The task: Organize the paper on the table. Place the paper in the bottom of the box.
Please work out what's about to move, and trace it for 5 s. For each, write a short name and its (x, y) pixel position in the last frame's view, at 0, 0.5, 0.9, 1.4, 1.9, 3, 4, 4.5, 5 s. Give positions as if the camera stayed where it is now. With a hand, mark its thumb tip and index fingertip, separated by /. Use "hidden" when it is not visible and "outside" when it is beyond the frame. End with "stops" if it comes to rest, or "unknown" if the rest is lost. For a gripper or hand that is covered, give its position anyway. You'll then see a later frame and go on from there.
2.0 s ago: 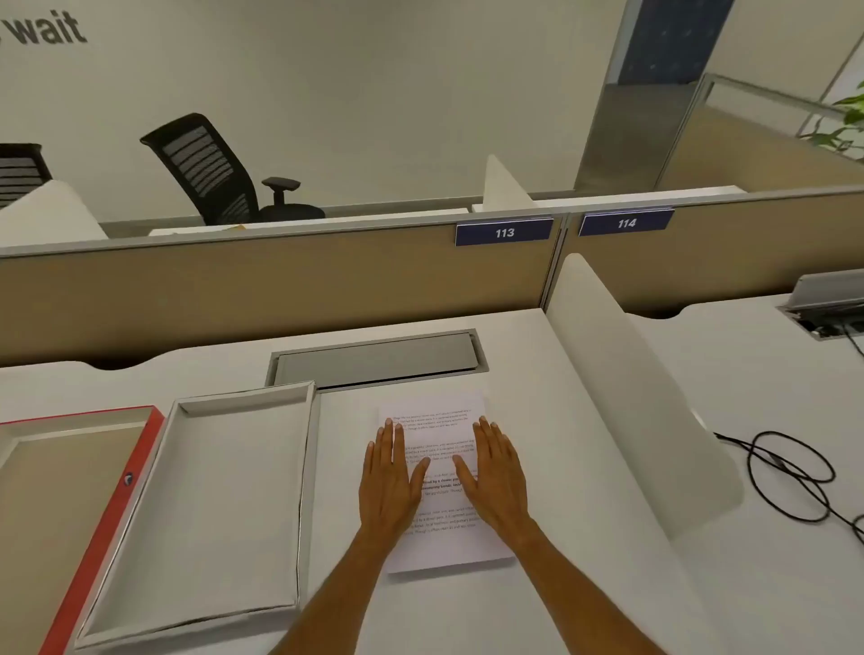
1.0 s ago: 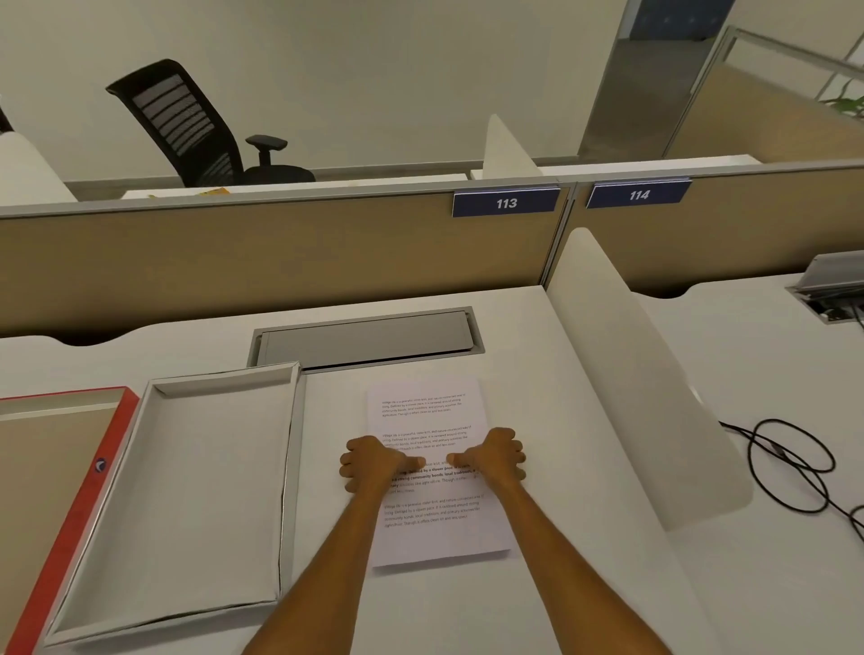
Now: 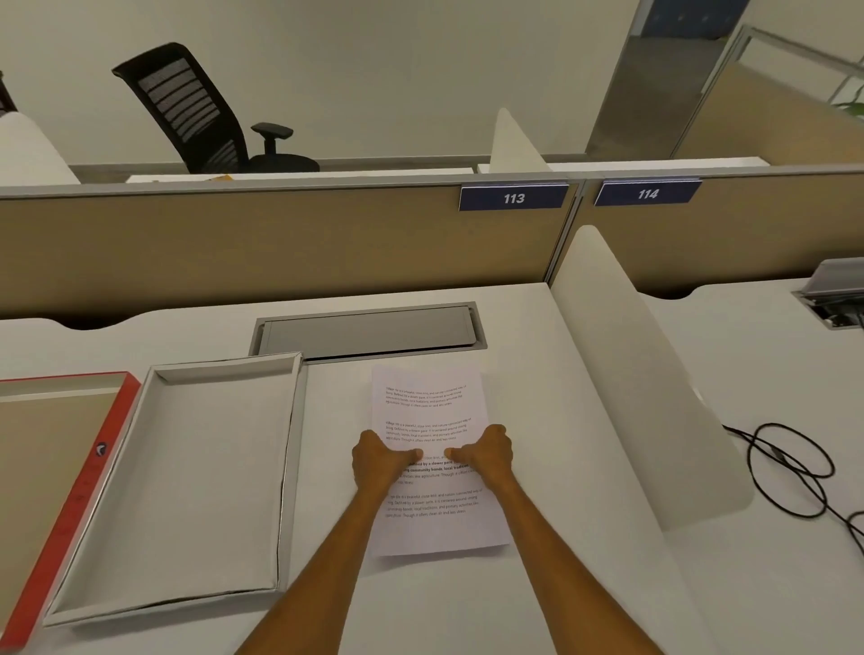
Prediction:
stack of printed paper: (435, 456) (439, 411) (450, 409) (444, 412) (444, 412) (363, 438) (185, 458) stops
left hand: (427, 450)/(390, 444) (413, 410)/(385, 394) (412, 422)/(387, 402) (419, 435)/(380, 405) (418, 436)/(381, 397) (334, 427)/(316, 414) (159, 451)/(155, 436) (154, 456)/(150, 449) (159, 455)/(158, 450)
right hand: (441, 452)/(478, 438) (472, 411)/(499, 394) (476, 419)/(511, 401) (465, 426)/(506, 396) (460, 430)/(504, 398) (388, 420)/(427, 405) (214, 441)/(262, 426) (217, 455)/(252, 440) (234, 452)/(235, 453)

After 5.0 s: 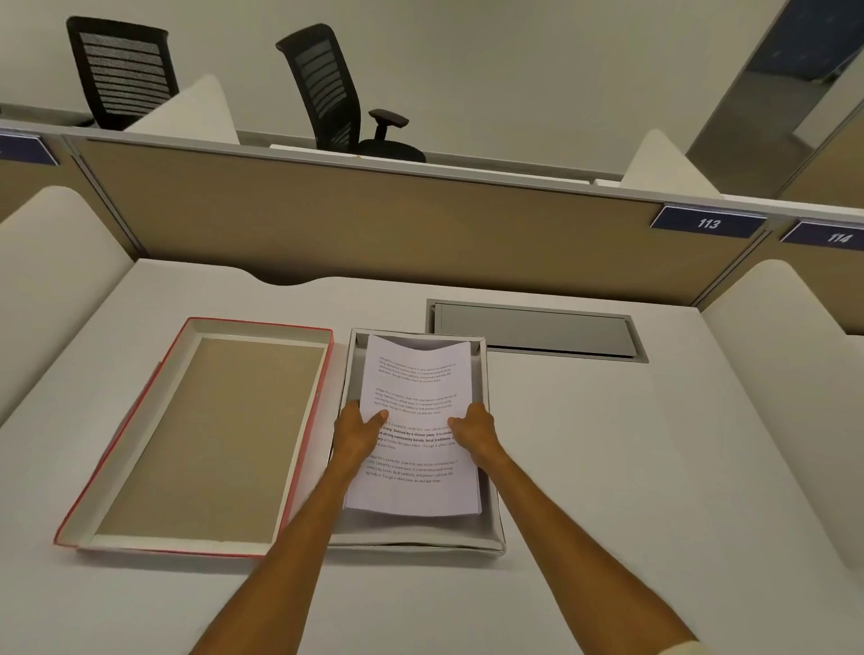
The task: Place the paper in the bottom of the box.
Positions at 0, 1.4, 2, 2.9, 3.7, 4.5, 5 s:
left hand: (386, 411)/(375, 406) (379, 426)/(349, 398) (384, 427)/(352, 398) (427, 476)/(422, 470) (429, 485)/(421, 476) (276, 430)/(268, 418) (111, 466)/(102, 454)
right hand: (451, 420)/(452, 422) (448, 438)/(476, 404) (453, 436)/(470, 408) (424, 355)/(421, 351) (422, 349)/(413, 351) (369, 370)/(365, 350) (289, 465)/(301, 433)

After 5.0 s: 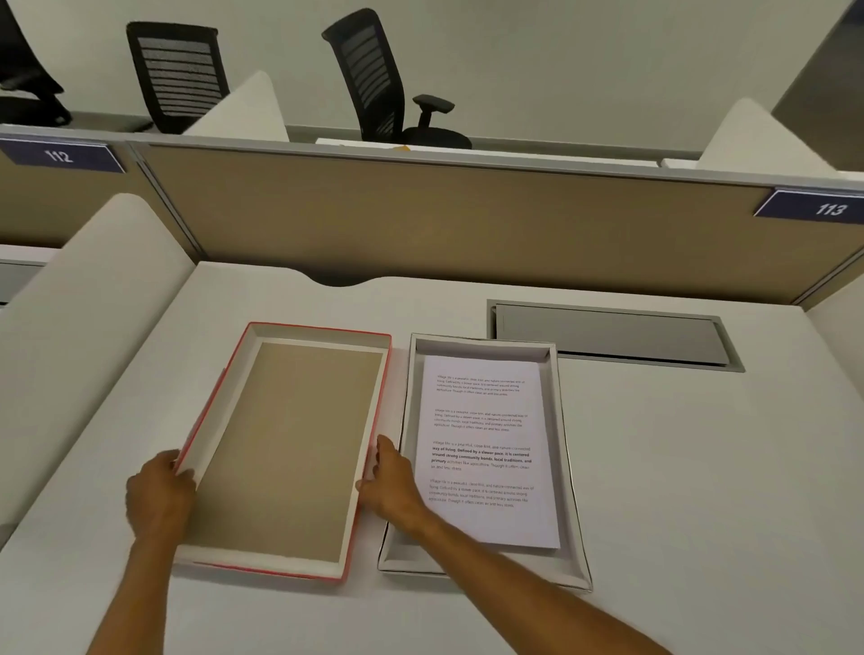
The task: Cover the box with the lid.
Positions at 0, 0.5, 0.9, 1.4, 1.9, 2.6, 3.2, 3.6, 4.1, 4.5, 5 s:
red-edged box lid: (283, 446) (267, 437) (264, 429) (308, 429) (325, 426) (424, 395) (488, 436) (482, 443) (479, 446) stops
left hand: (184, 478)/(174, 464) (168, 446)/(156, 451) (185, 432)/(149, 404) (270, 428)/(206, 387) (297, 396)/(250, 371) (354, 405)/(377, 413) (425, 419)/(400, 394) (421, 424)/(396, 401) (421, 427)/(394, 406) (460, 423)/(435, 380) (461, 433)/(434, 392)
right hand: (356, 483)/(366, 448) (365, 495)/(358, 467) (302, 440)/(319, 407) (262, 377)/(282, 367) (299, 376)/(310, 362) (511, 363)/(492, 352) (593, 429)/(598, 415) (575, 437)/(584, 423) (567, 440)/(576, 427) (525, 442)/(556, 400) (515, 446)/(545, 406)

